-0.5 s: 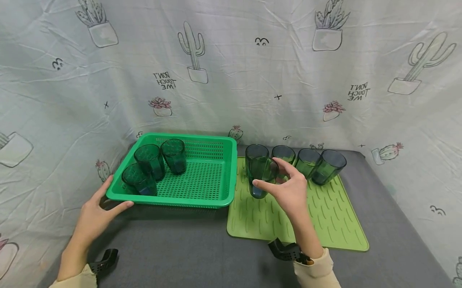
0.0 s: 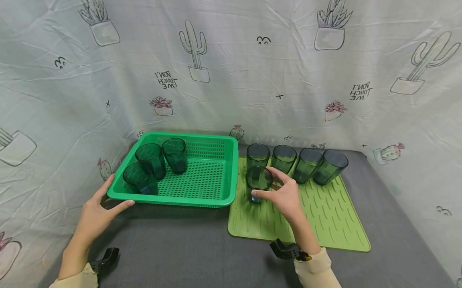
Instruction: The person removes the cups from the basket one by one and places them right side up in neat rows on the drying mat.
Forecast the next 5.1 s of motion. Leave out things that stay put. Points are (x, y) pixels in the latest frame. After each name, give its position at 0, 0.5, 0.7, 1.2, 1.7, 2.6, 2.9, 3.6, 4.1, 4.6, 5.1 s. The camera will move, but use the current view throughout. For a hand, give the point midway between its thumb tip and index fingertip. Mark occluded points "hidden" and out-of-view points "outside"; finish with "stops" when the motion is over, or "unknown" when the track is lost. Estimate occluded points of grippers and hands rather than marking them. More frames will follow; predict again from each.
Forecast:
right hand: (258, 179) (258, 180) (256, 181) (257, 180) (257, 180) (256, 180) (256, 180) (258, 177) (250, 162) (179, 170) (138, 179)

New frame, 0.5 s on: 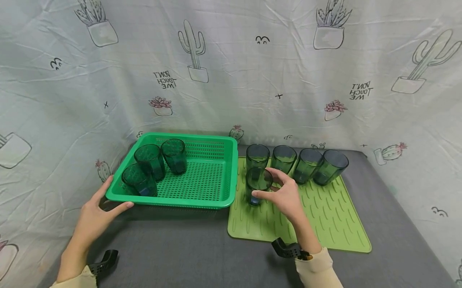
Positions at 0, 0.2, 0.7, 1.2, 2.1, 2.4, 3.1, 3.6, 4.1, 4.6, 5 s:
right hand: (257, 181) (256, 181) (256, 180) (256, 180) (256, 180) (256, 181) (258, 177) (250, 162) (178, 170) (136, 180) (132, 178)

